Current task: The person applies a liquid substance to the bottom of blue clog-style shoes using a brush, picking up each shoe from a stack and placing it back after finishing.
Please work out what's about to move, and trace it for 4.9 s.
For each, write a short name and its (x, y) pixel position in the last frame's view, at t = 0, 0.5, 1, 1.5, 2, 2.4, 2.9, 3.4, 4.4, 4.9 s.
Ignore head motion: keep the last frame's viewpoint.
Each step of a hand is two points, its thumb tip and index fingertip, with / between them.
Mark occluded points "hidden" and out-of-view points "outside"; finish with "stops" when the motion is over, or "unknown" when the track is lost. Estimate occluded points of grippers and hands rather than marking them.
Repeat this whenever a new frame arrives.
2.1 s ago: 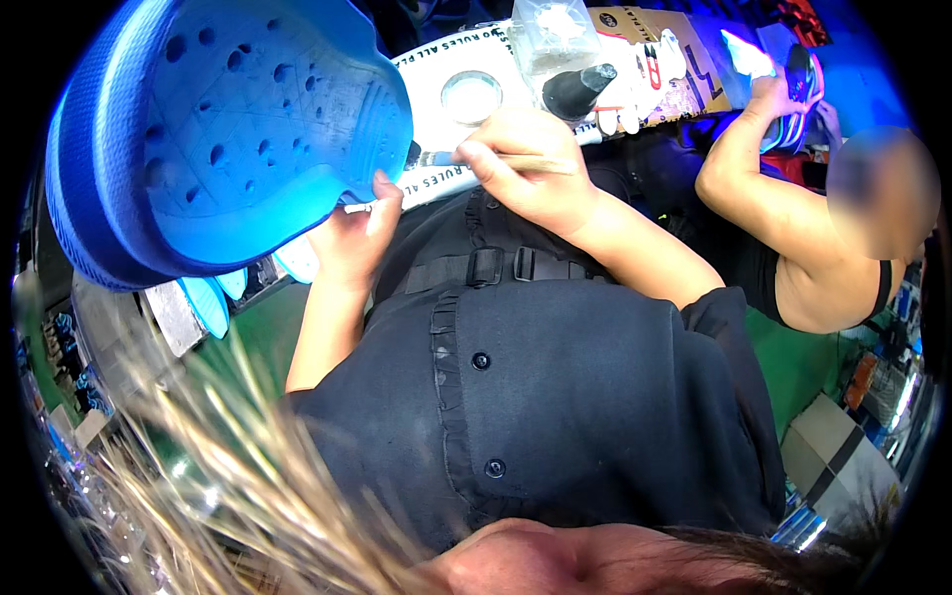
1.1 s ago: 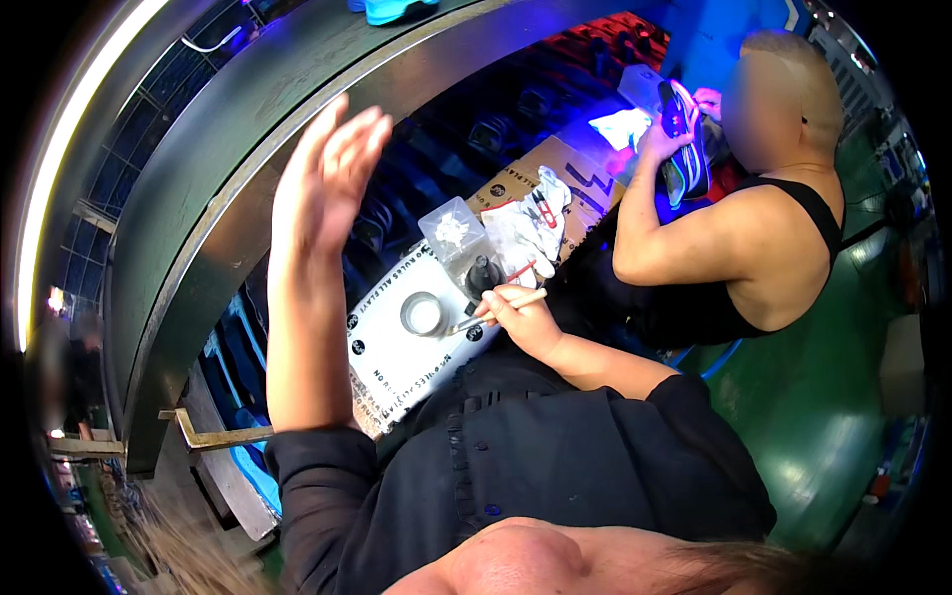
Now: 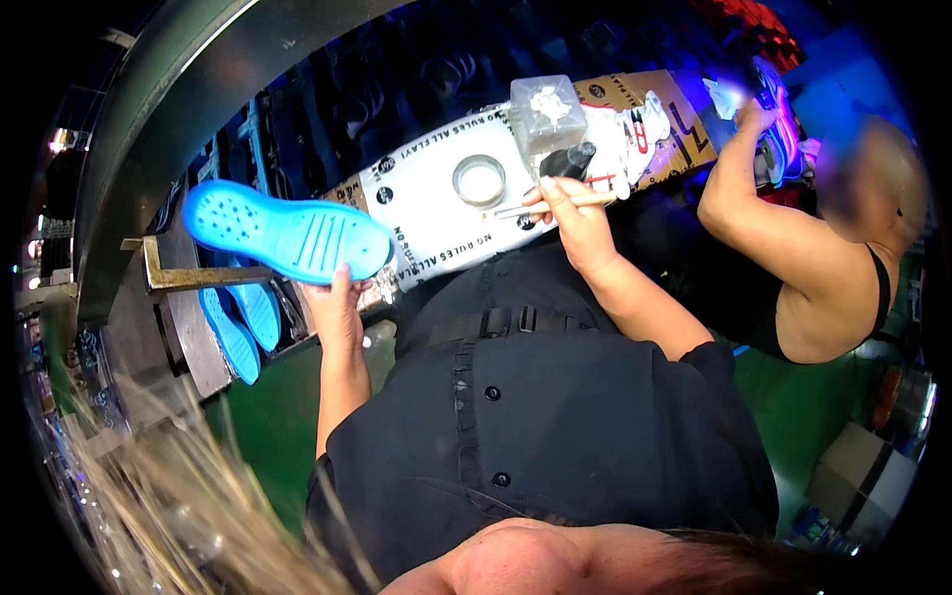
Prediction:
small wooden-handled brush: (550, 205) (505, 231) (500, 241) (498, 247) (503, 238) (503, 245) (582, 207) (578, 212) (525, 201) (522, 210)
stack of blue clog soles: (289, 235) (316, 167) (322, 168) (318, 169) (300, 176) (286, 187) (254, 152) hidden hidden hidden
stack of blue clog soles: (256, 305) (256, 305) (256, 305) (256, 305) (256, 305) (256, 305) (256, 305) (257, 303) (257, 302) (228, 318)
left hand: (339, 263)/(322, 249) (393, 247)/(360, 221) (397, 252)/(367, 228) (401, 250)/(375, 226) (399, 246)/(373, 226) (398, 249)/(378, 235) (361, 242)/(316, 202) outside (259, 334)/(274, 331) (235, 367)/(238, 368)
right hand: (544, 184)/(528, 202) (478, 224)/(477, 231) (478, 233)/(481, 236) (477, 243)/(482, 243) (479, 234)/(479, 238) (481, 238)/(484, 244) (560, 184)/(545, 193) (580, 189)/(560, 206) (526, 176)/(514, 196) (518, 185)/(506, 209)

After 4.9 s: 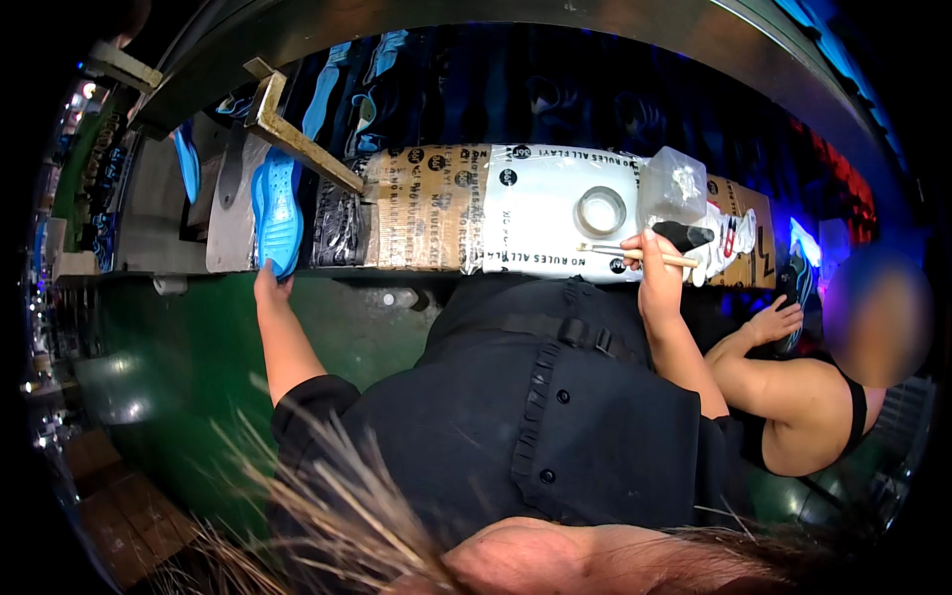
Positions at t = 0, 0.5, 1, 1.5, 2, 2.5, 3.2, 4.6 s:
small wooden-handled brush: (640, 254) (646, 248) (643, 225) (637, 226) (646, 226) (635, 254) (619, 252) (620, 265)
stack of blue clog soles: (278, 205) (336, 264) (445, 202) (474, 207) (458, 161) (466, 98) (463, 101) (442, 112)
stack of blue clog soles: (272, 220) (347, 274) (457, 176) (462, 232) stops
left hand: (260, 256)/(261, 258) (286, 308)/(291, 295) (402, 263)/(397, 252) (441, 247)/(446, 240) (482, 236)/(469, 213) (523, 220)/(503, 189) (526, 223)/(506, 189) (528, 227)/(519, 209)
right hand: (648, 234)/(626, 247) (646, 228)/(629, 239) (624, 213)/(622, 215) (618, 213)/(616, 214) (641, 211)/(633, 214) (632, 235)/(615, 239) (612, 242)/(607, 245) (610, 254)/(611, 257)

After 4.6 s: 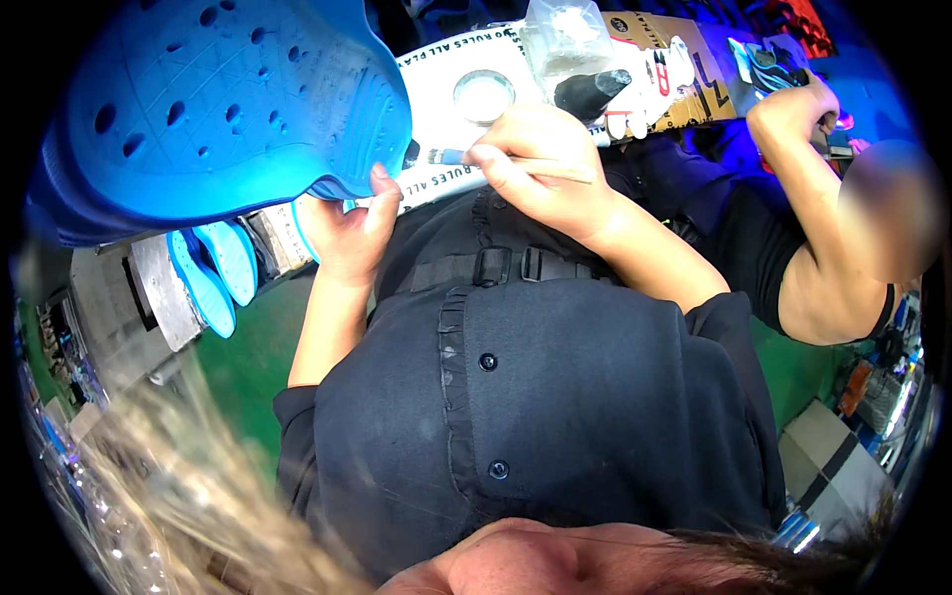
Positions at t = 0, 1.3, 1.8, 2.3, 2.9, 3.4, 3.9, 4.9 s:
small wooden-handled brush: (506, 162) (584, 123) (574, 128) (565, 124) (530, 157) (521, 160) (513, 165) (556, 157)
stack of blue clog soles: (302, 231) (302, 231) (319, 127) (333, 63) (360, 20) (360, 22) (318, 39) hidden
left hand: (379, 168)/(357, 156) (294, 210)/(259, 193) (305, 187)/(310, 192) (374, 167)/(343, 145) (388, 164)/(350, 135) (393, 166)/(362, 140) (393, 163)/(358, 140) (373, 148)/(320, 119)
right hand: (483, 155)/(490, 156) (581, 102)/(559, 117) (575, 104)/(554, 121) (552, 101)/(534, 119) (505, 148)/(507, 154) (498, 154)/(506, 156) (493, 158)/(496, 161) (532, 137)/(524, 135)

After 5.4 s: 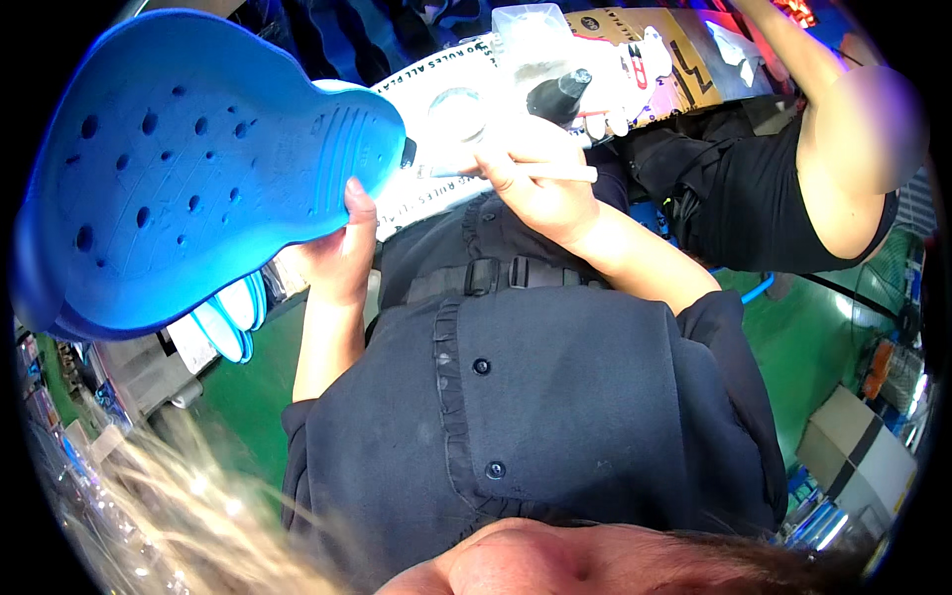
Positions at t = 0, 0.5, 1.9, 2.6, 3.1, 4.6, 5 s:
small wooden-handled brush: (509, 171) (547, 157) (524, 139) (510, 145) (518, 139) (521, 139) (527, 139)
stack of blue clog soles: (211, 171) (198, 157) hidden hidden hidden hidden hidden
stack of blue clog soles: (244, 300) (244, 300) (244, 300) (193, 310) (229, 353) (305, 180) (252, 177)
stack of blue clog soles: hidden hidden (207, 306) (219, 304) (248, 347) (233, 248) (233, 248)
left hand: (356, 182)/(304, 162) (335, 175)/(288, 155) (247, 331)/(267, 328) (224, 343)/(236, 334) (255, 400)/(260, 393) (317, 232)/(325, 233) (331, 228)/(312, 207)
right hand: (477, 159)/(471, 159) (516, 134)/(504, 137) (525, 112)/(508, 132) (509, 118)/(498, 139) stops

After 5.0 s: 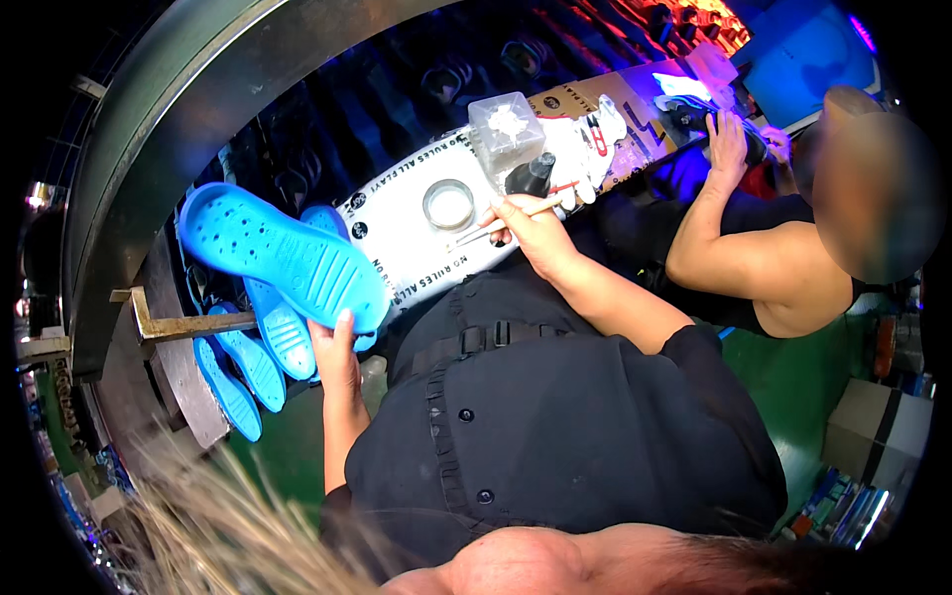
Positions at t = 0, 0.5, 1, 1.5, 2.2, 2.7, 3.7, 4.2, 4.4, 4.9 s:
small wooden-handled brush: (509, 220) (481, 244) (473, 252) (466, 267) (466, 265) (470, 262) (536, 216) (511, 219) (512, 215) (496, 217)
stack of blue clog soles: (286, 260) (272, 210) (276, 208) (273, 219) (258, 255) (252, 263) hidden hidden hidden hidden
stack of blue clog soles: (283, 327) (283, 327) (283, 327) (283, 327) (283, 327) (283, 327) (279, 305) (279, 301) (281, 301) (263, 268)
left hand: (345, 309)/(325, 290) (366, 275)/(337, 258) (376, 282)/(350, 264) (379, 287)/(353, 270) (383, 286)/(359, 273) (376, 284)/(347, 269) (333, 85)/(360, 70) (292, 342)/(262, 344) (291, 344)/(279, 345) (340, 300)/(307, 286)
right hand: (497, 201)/(486, 222) (461, 231)/(458, 244) (452, 245)/(457, 251) (448, 267)/(454, 266) (449, 262)/(455, 265) (451, 257)/(453, 258) (530, 195)/(517, 214) (499, 200)/(488, 220) (503, 194)/(491, 215) (483, 201)/(472, 219)

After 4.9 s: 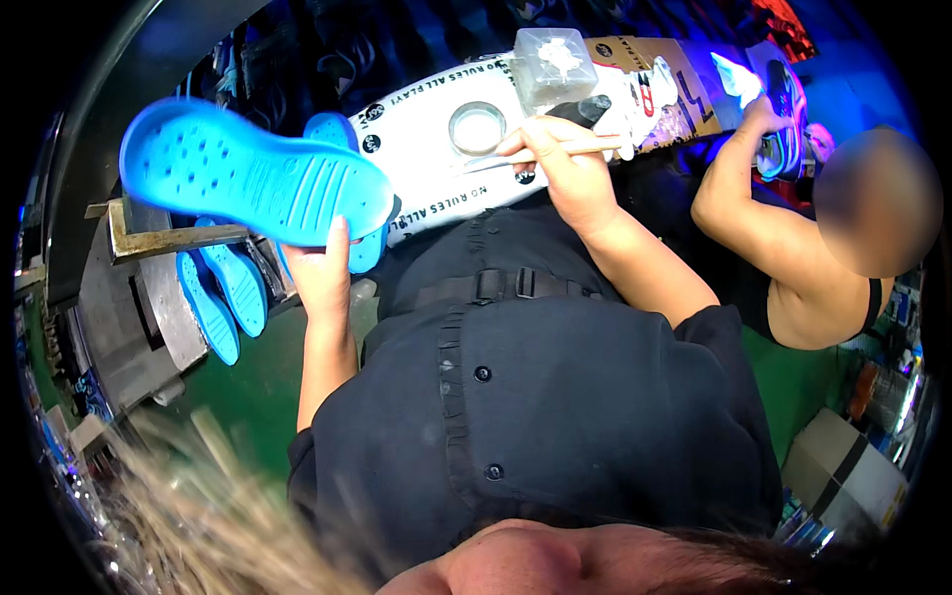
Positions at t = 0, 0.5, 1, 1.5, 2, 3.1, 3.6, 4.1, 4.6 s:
small wooden-handled brush: (538, 152) (511, 191) (509, 188) (512, 193) (492, 193) (537, 182) (565, 161) (582, 164) (556, 139)
stack of blue clog soles: (256, 178) (282, 118) (278, 123) (260, 130) (246, 150) (275, 125) (363, 35) hidden hidden
stack of blue clog soles: (339, 146) (339, 146) (339, 146) (339, 146) (339, 146) (339, 146) (339, 146) (339, 146) (344, 189)
left hand: (339, 220)/(304, 201) (378, 199)/(334, 172) (380, 202)/(340, 177) (386, 204)/(358, 183) (388, 203)/(352, 177) (382, 204)/(338, 174) (340, 140)/(328, 54) outside (352, 252)/(329, 241)
right hand: (527, 130)/(509, 149) (480, 183)/(481, 187) (486, 179)/(486, 184) (484, 190)/(490, 193) (479, 188)/(477, 190) (508, 171)/(503, 178) (553, 143)/(543, 159) (576, 144)/(556, 160) (536, 123)/(524, 135)

